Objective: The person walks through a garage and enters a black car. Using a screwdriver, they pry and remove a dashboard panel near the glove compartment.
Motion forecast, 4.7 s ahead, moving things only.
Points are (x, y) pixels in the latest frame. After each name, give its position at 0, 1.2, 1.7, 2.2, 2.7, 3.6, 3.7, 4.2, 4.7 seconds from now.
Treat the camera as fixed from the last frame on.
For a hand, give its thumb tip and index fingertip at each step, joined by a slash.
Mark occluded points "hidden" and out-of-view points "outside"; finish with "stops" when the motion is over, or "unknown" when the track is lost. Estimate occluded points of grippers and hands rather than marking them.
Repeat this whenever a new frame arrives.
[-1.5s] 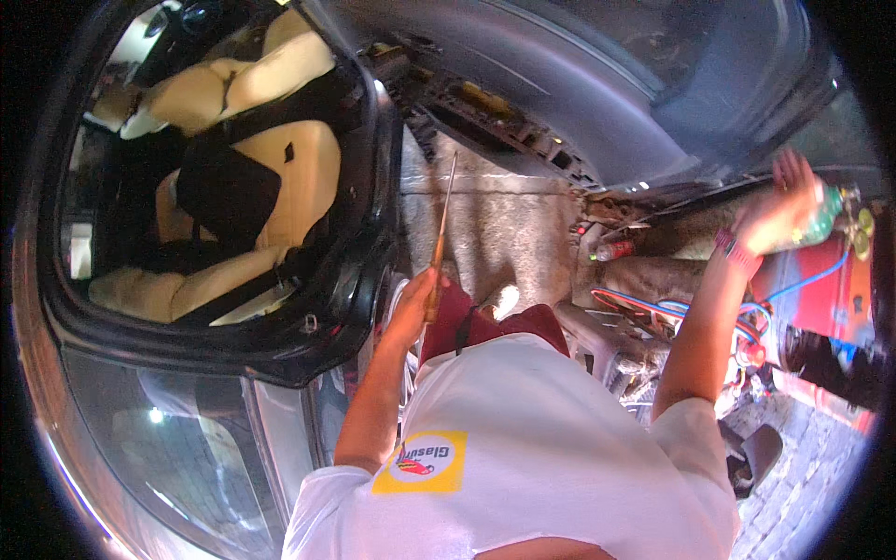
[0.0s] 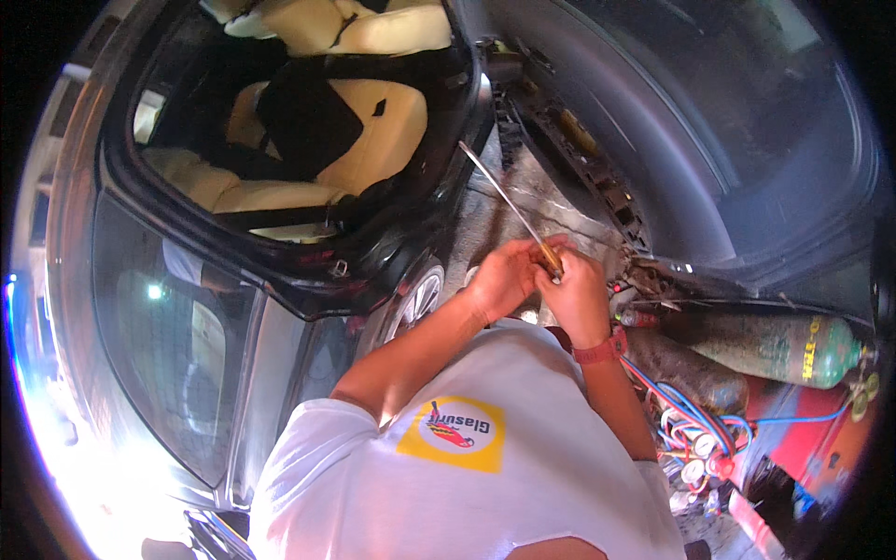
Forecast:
long screwdriver with amber handle: (526, 225) (582, 168) (556, 152) (535, 191) (506, 185) (503, 263) (491, 271) (508, 283) (506, 295)
left hand: (530, 240)/(566, 240) (540, 179)/(555, 188) (444, 154)/(445, 158) (411, 132)/(409, 140) (450, 105)/(443, 106) (407, 136)/(400, 134) (398, 131)/(391, 129) (369, 113)/(364, 107) (408, 91)/(408, 82)
right hand: (539, 270)/(548, 259) (579, 218)/(578, 210) (562, 172)/(561, 168) (533, 207)/(540, 211) (491, 216)/(490, 222) (470, 279)/(468, 280) (467, 276)/(464, 277) (491, 268)/(491, 268) (509, 277)/(510, 279)

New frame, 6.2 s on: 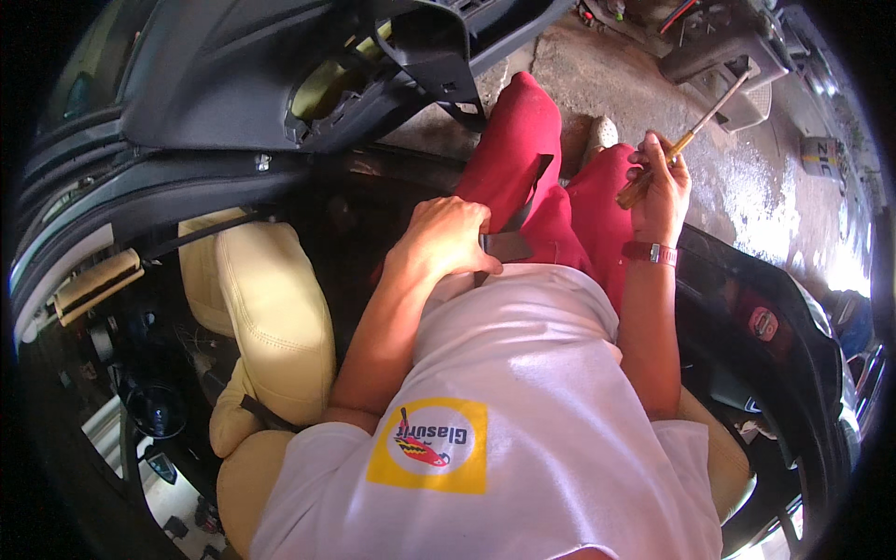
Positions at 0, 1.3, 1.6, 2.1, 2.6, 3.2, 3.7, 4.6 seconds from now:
long screwdriver with amber handle: (692, 133) (597, 111) (594, 129) (589, 127) (588, 128) (591, 109) (519, 72) (495, 40)
small dark screw: hidden (521, 49) (515, 25) (508, 28) (506, 31) (492, 14) outside outside
left hand: (494, 266)/(477, 233) (509, 42)/(525, 49) (508, 16)/(523, 17) (503, 24)/(518, 21) (500, 28)/(517, 27) (485, 4)/(503, 7) outside outside
right hand: (651, 138)/(649, 135) (606, 166)/(606, 141) (610, 186)/(610, 163) (607, 182)/(605, 158) (605, 184)/(606, 158) (612, 161)/(612, 142) (569, 132)/(568, 110) (538, 93)/(535, 77)

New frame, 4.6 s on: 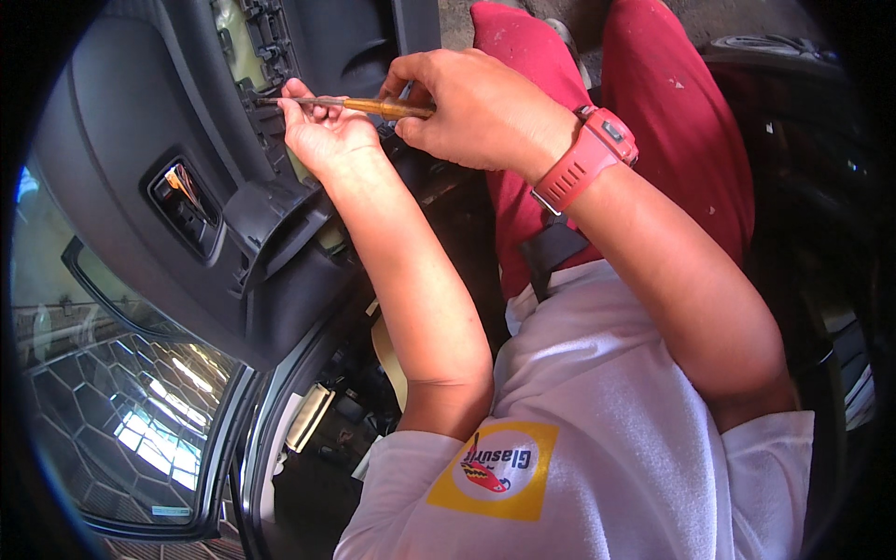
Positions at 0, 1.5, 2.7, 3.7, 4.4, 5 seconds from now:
long screwdriver with amber handle: (346, 102) (346, 92) (343, 78) (343, 77) (340, 70) (324, 94)
left hand: (274, 104)/(291, 86) (285, 92)/(295, 80) (313, 69)/(318, 52) (305, 75)/(317, 50) (420, 180)/(423, 147) (445, 174)/(446, 159)
right hand: (417, 119)/(403, 97) (390, 116)/(405, 76) (407, 97)/(399, 61) (406, 98)/(388, 60) (403, 77)/(407, 45) (391, 96)/(371, 73)

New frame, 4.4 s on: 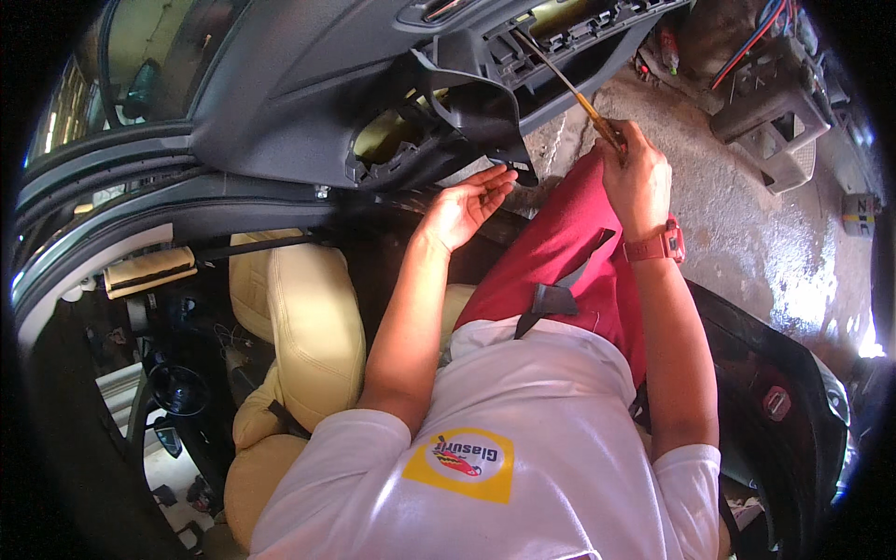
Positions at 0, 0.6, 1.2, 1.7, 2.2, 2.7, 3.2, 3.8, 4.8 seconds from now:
left hand: (484, 185)/(504, 171) (485, 199)/(494, 192) (493, 214)/(501, 208) (503, 205)/(510, 203) (491, 192)/(497, 184) (449, 171)/(453, 164) (448, 168)/(453, 160) (447, 162)/(452, 154) (442, 165)/(446, 158)
right hand: (597, 141)/(613, 134) (593, 141)/(601, 124) (587, 141)/(586, 136) (595, 146)/(603, 129) (608, 140)/(617, 128) (595, 140)/(595, 135) (598, 137)/(613, 119) (599, 133)/(600, 133) (593, 134)/(596, 132)

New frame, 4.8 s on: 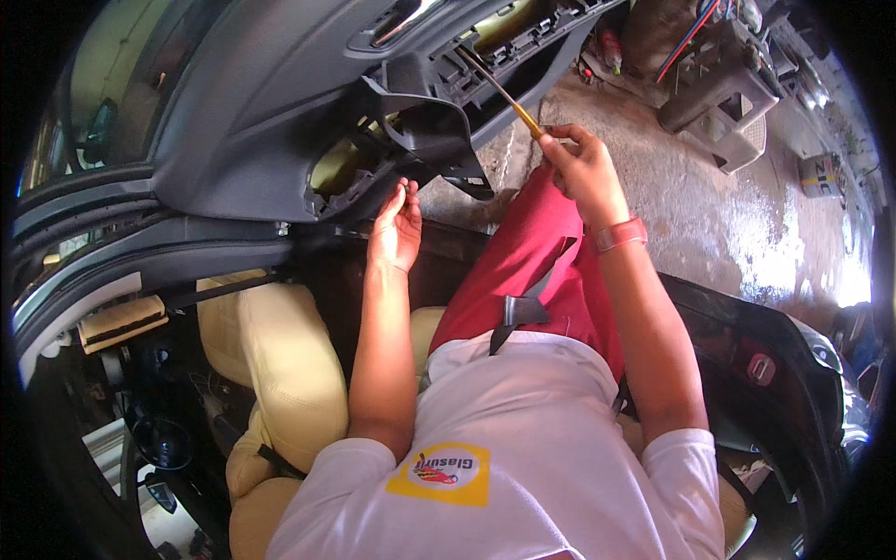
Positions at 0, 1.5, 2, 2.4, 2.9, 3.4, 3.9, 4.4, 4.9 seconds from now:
long screwdriver with amber handle: (515, 106) (517, 105) (519, 104) (529, 103) (527, 100) (517, 101) (615, 177) (458, 233) (455, 233)
left hand: (398, 190)/(401, 182) (389, 188)/(396, 180) (399, 193)/(407, 187) (406, 192)/(413, 188) (402, 189)/(409, 184) (392, 190)/(399, 184) (381, 176)/(386, 166) (358, 167)/(366, 160) (362, 164)/(366, 160)
right hand: (543, 141)/(545, 139) (539, 151)/(551, 129) (542, 155)/(549, 132) (548, 140)/(554, 121) (546, 140)/(558, 120) (544, 136)/(553, 122) (605, 235)/(597, 227) (496, 277)/(505, 272) (492, 273)/(501, 265)

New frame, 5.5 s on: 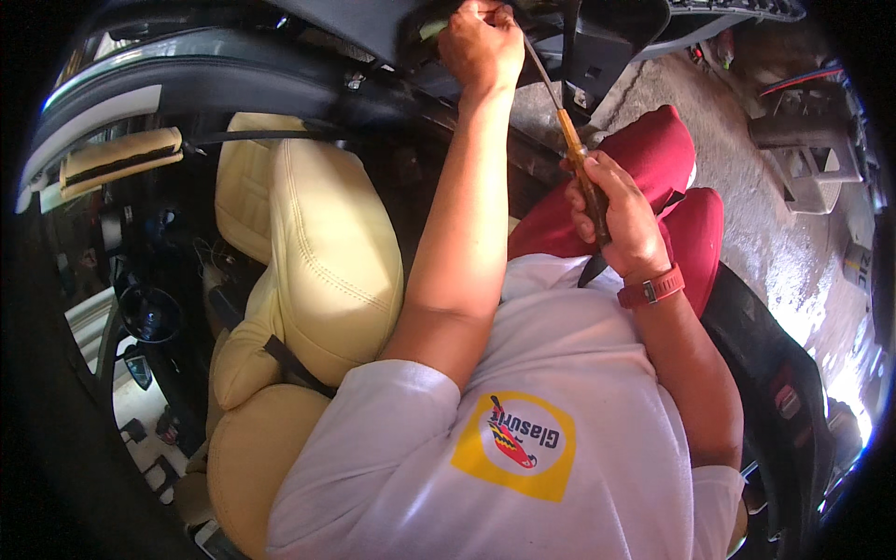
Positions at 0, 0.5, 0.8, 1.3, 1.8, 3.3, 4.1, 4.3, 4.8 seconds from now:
long screwdriver with amber handle: (561, 112) (553, 94) (549, 91) (553, 87) (548, 89) (556, 84) stops
left hand: (504, 4)/(496, 7) (501, 5)/outside (505, 8)/outside (517, 10)/(496, 20) (527, 17)/(509, 26) (527, 22)/(511, 27) stops
right hand: (592, 158)/(571, 168) (581, 140)/(562, 148) (576, 137)/(558, 144) (565, 134)/(573, 139) (568, 134)/(560, 141) (594, 139)/(584, 145) (591, 138)/(581, 146) (587, 139)/(586, 144) (600, 133)/(582, 136)

